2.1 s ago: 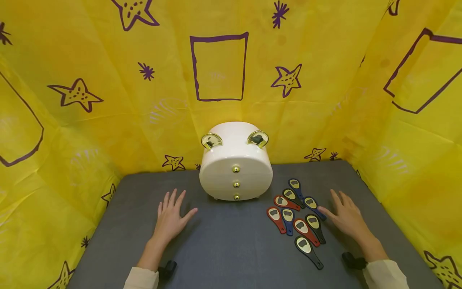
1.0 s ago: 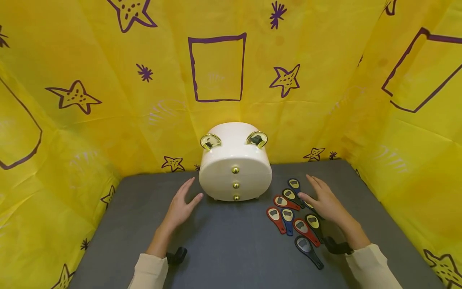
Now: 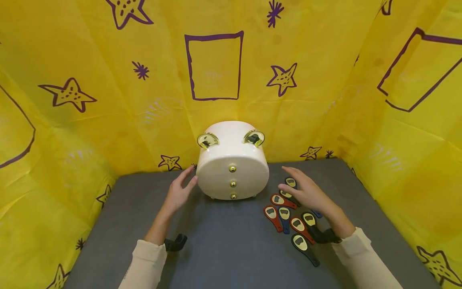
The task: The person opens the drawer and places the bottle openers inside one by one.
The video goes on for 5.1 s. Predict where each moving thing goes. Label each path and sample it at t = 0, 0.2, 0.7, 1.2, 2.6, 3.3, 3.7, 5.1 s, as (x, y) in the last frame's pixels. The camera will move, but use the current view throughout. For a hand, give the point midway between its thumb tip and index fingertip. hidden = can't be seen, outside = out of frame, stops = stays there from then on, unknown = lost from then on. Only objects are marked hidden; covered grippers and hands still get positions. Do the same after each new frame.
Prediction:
white drawer with gold knob: (232, 166) (232, 166) (232, 166) (232, 166) (233, 169) (234, 179) (233, 185) (234, 188)
left hand: (191, 172) (190, 169) (189, 160) (196, 156) (198, 158) stops
right hand: (280, 177) (276, 174) (264, 168) (245, 168) (229, 176) (228, 192) (228, 203) (240, 216)

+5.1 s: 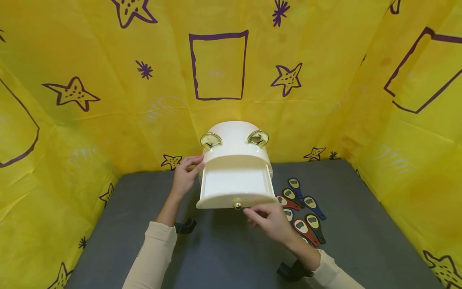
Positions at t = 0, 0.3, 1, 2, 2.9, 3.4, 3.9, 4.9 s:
blue bottle opener: (313, 206) (313, 206) (313, 206) (313, 205) (314, 206) (314, 205) (317, 201) (303, 164)
right hand: (243, 218) (262, 223) (297, 192) (319, 210) (317, 211) (317, 211) (320, 207) (307, 170)

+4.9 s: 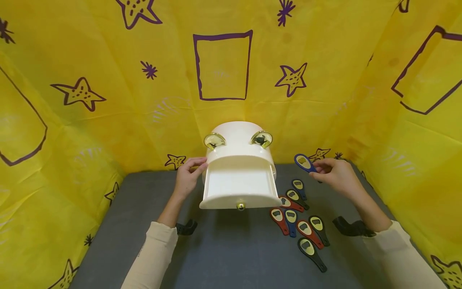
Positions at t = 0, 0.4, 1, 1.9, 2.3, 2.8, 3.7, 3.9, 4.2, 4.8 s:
blue bottle opener: (308, 165) (289, 160) (257, 162) (228, 182) (225, 187) stops
right hand: (311, 172) (293, 166) (259, 168) (227, 183) (224, 181) (248, 171) (295, 187) (300, 193) (305, 204) (317, 222)

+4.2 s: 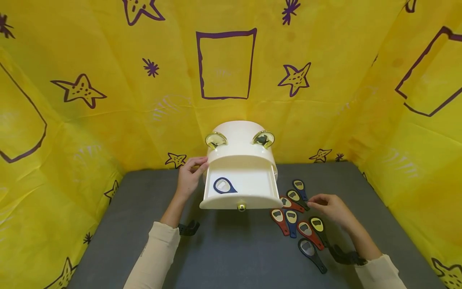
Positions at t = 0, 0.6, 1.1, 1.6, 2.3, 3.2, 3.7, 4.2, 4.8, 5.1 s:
black bottle opener: (320, 230) (320, 230) (320, 228) (321, 226) (322, 226) (320, 220) (321, 207) (316, 188) (293, 167) (277, 163)
right hand: (307, 205) (318, 223) (320, 230) (323, 232) (323, 232) (322, 225) (322, 212) (317, 193) (295, 172) (278, 168)

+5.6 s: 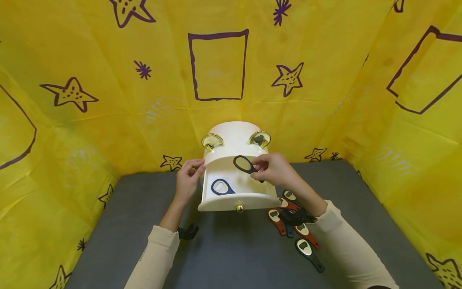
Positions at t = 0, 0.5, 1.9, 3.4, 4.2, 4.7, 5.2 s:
black bottle opener: (248, 168) (236, 175) (233, 178) stops
right hand: (249, 173) (236, 178) (284, 177) (307, 221) (309, 238) stops

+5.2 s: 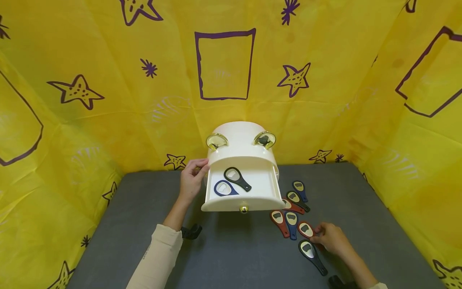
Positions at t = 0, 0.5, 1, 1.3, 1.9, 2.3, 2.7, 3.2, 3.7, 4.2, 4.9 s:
red bottle opener: (310, 233) (311, 232) (312, 232) (314, 229) (317, 219) (320, 209) (318, 193) (310, 173) (308, 164) (297, 158) (273, 162)
right hand: (313, 240) (313, 240) (316, 240) (317, 238) (320, 228) (323, 217) (322, 200) (313, 179) (311, 171) (300, 166) (276, 169)

